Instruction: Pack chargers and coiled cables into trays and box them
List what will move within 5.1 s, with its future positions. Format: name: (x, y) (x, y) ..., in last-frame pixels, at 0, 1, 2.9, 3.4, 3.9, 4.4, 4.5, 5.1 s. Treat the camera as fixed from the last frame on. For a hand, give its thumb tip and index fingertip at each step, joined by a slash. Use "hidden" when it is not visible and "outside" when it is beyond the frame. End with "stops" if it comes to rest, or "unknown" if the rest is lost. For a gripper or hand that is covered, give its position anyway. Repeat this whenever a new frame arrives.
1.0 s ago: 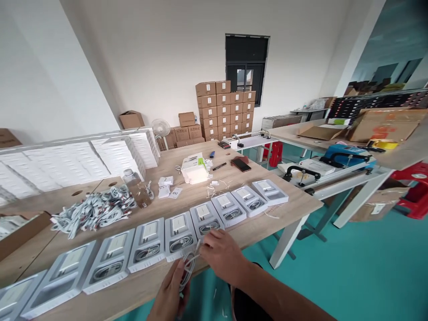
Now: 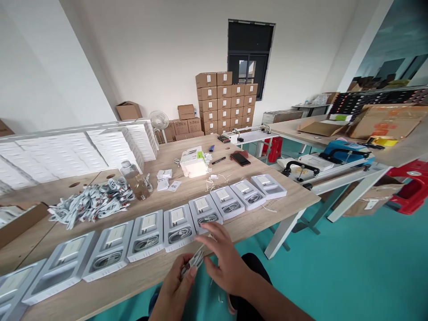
coiled white cable: (194, 261) (193, 269) (103, 265) stops
coiled white cable: hidden hidden hidden hidden hidden (132, 241) (156, 248) (185, 270)
left hand: (195, 265)/(197, 257) (190, 269)/(193, 258) (152, 264)/(157, 254) (109, 214)/(107, 210) (83, 197)/(82, 196) (128, 230)/(131, 241) (151, 246)/(152, 262) (178, 267)/(188, 266)
right hand: (208, 258)/(196, 239) (199, 256)/(200, 263) (228, 222)/(223, 215) unknown

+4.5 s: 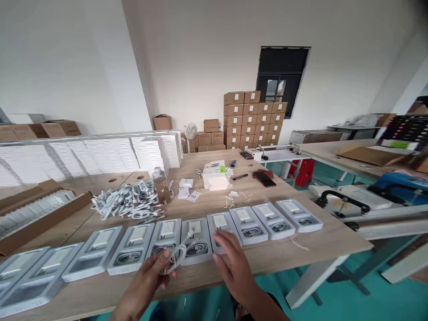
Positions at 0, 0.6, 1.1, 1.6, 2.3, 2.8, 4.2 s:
coiled white cable: (177, 256) (201, 289) (205, 284) (202, 294) (195, 286) (196, 291) (85, 267)
left hand: (173, 253)/(172, 269) (195, 282)/(204, 285) (199, 286)/(204, 301) (203, 301)/(199, 276) (196, 281)/(197, 272) (198, 291)/(204, 288) (90, 275)/(98, 259)
right hand: (219, 253)/(213, 236) (206, 272)/(206, 281) (214, 283)/(213, 289) (215, 284)/(217, 296) (214, 283)/(216, 292) (207, 280)/(205, 294) (202, 282)/(200, 293)

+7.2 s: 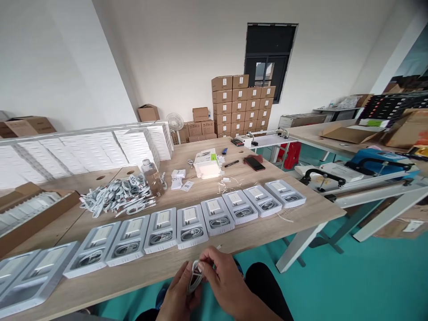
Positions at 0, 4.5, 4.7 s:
coiled white cable: (197, 275) (34, 287) (34, 287)
coiled white cable: hidden (116, 190) (145, 205)
left hand: (192, 262)/(198, 273) (126, 190)/(125, 189) (144, 205)/(146, 210)

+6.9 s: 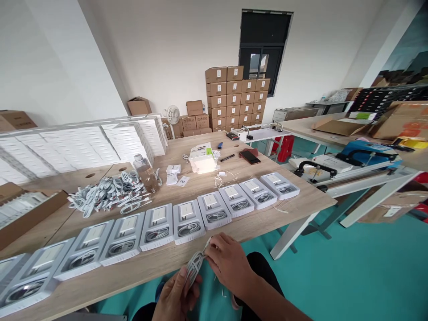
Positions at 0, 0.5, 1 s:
left hand: (185, 266)/(198, 275) (192, 270)/(205, 282) (198, 281)/(197, 280)
right hand: (209, 256)/(209, 260) (203, 256)/(202, 265) (212, 263)/(204, 259)

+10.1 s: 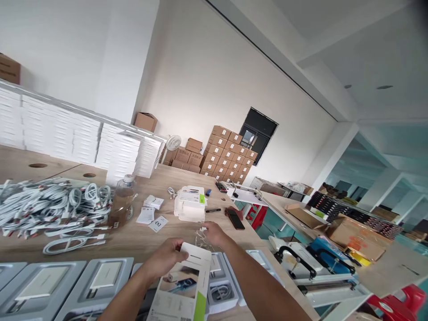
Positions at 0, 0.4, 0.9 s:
flat white and green retail box: (183, 285) (186, 284) (190, 296)
left hand: (192, 254)/(192, 256) (189, 241)/(191, 242) (196, 279)/(197, 278)
right hand: (199, 225)/(199, 226) (207, 242)/(203, 235) (214, 237)/(210, 238)

